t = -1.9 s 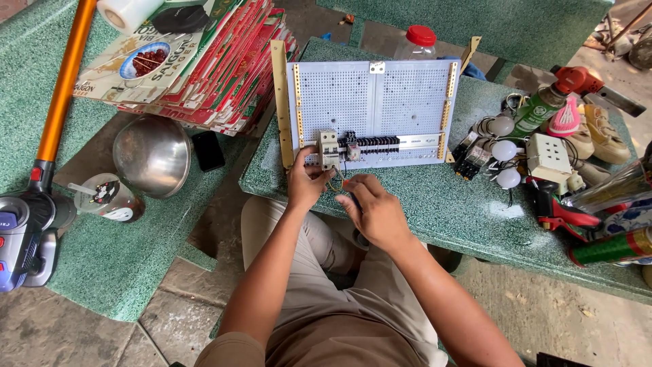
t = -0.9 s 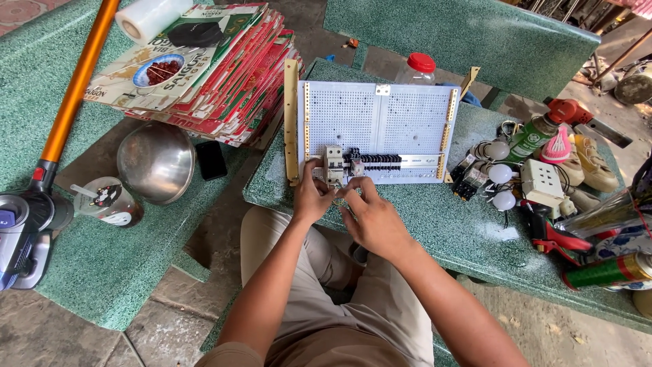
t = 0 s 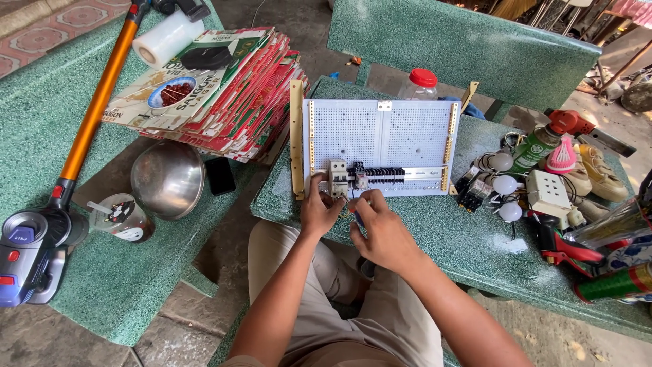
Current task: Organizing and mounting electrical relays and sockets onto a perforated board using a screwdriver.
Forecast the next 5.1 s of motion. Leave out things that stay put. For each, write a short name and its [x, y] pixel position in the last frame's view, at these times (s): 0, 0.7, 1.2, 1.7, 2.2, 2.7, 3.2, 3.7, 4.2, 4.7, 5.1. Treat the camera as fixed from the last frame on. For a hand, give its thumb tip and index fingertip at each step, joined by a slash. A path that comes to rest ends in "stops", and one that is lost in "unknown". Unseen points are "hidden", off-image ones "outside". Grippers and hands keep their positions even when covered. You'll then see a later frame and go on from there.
orange and blue screwdriver: [357, 214] [351, 206] [351, 205] [353, 209] [344, 206] [348, 208] [344, 212] [343, 208] stops
right hand: [351, 219]/[353, 209] [353, 219]/[355, 209] [352, 216]/[358, 207] [354, 219]/[358, 213] [336, 222]/[342, 212] [342, 219]/[346, 215] [339, 225]/[341, 218] [341, 220]/[345, 204] [344, 221]/[347, 213] [347, 221]/[348, 212] [351, 221]/[350, 212]

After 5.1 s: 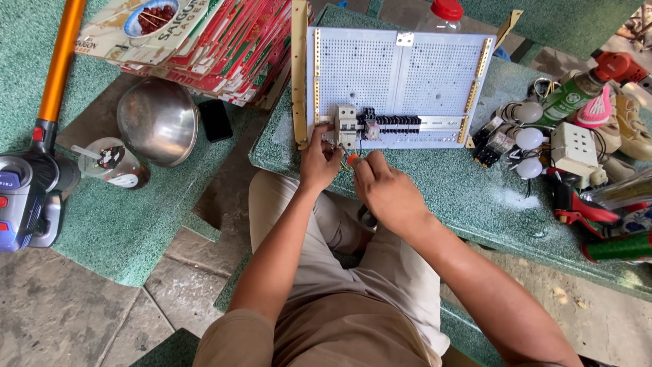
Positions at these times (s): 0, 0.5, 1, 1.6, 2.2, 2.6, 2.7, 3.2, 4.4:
orange and blue screwdriver: [352, 160] [373, 171] [354, 169] [354, 163] [424, 173] [435, 172] [434, 173] [437, 172] [446, 174]
gray circuit breaker: [346, 125] [346, 125] [346, 125] [346, 125] [346, 125] [345, 120] [340, 115] [311, 99] [373, 163]
left hand: [337, 150]/[331, 126] [342, 150]/[331, 127] [338, 150]/[332, 127] [339, 151]/[333, 128] [342, 153]/[329, 120] [342, 149]/[351, 94] [341, 140]/[346, 88] [297, 94]/[309, 85] [395, 189]/[387, 142]
right hand: [358, 175]/[357, 165] [379, 176]/[377, 171] [355, 180]/[354, 172] [353, 165]/[350, 159] [433, 171]/[435, 166] [445, 171]/[448, 167] [445, 171]/[447, 168] [448, 168]/[452, 163] [461, 161]/[461, 156]

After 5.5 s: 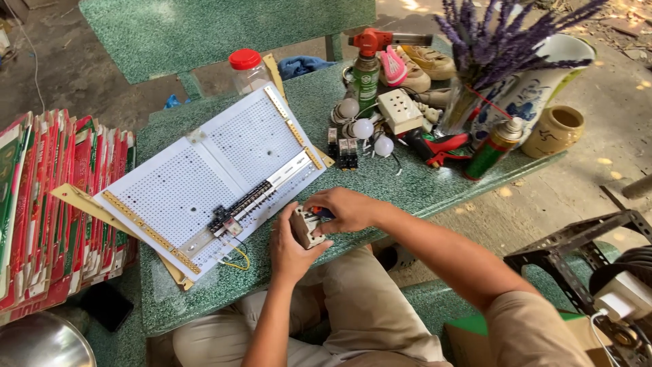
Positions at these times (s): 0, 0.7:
gray circuit breaker: [307, 226] [316, 107]
left hand: [331, 243]/[291, 204] [293, 224]/[293, 218]
right hand: [312, 234]/[306, 212] [323, 106]/[315, 91]

